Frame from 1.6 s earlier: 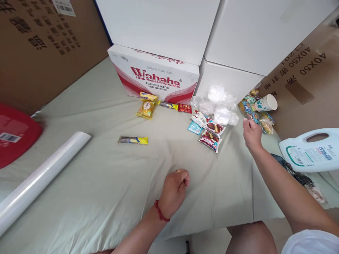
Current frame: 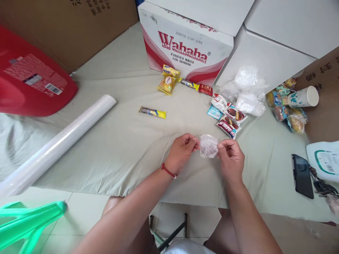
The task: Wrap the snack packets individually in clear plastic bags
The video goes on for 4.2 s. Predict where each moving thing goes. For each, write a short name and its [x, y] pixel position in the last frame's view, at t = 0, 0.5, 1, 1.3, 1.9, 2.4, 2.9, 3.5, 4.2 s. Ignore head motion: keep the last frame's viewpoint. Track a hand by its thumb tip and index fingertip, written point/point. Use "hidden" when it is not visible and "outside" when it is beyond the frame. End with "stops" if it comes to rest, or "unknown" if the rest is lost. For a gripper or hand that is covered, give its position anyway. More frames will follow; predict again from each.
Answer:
clear plastic bag: [208, 147] [208, 143] [209, 146] [205, 141] [211, 142] [216, 144] [220, 141] [214, 138] [201, 130]
left hand: [197, 138]/[198, 143] [207, 147]/[207, 145] [207, 140]/[200, 145] [205, 142]/[202, 144] [194, 133]/[187, 130] [212, 149]/[210, 147] [207, 147]/[210, 148] [196, 133]/[195, 137] [196, 130]/[196, 140]
right hand: [218, 143]/[218, 145] [213, 146]/[211, 144] [220, 142]/[219, 142] [208, 150]/[208, 144] [226, 141]/[226, 145] [230, 141]/[230, 144] [233, 140]/[225, 140] [222, 145]/[225, 146] [215, 151]/[218, 143]

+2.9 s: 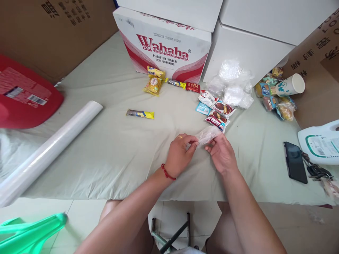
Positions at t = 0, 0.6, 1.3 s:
clear plastic bag: [207, 135] [200, 132] [187, 126]
left hand: [196, 143]/[199, 143] [183, 129]/[183, 134] [182, 126]/[184, 136]
right hand: [218, 132]/[212, 134] [208, 139]/[213, 139] [201, 144]/[204, 137]

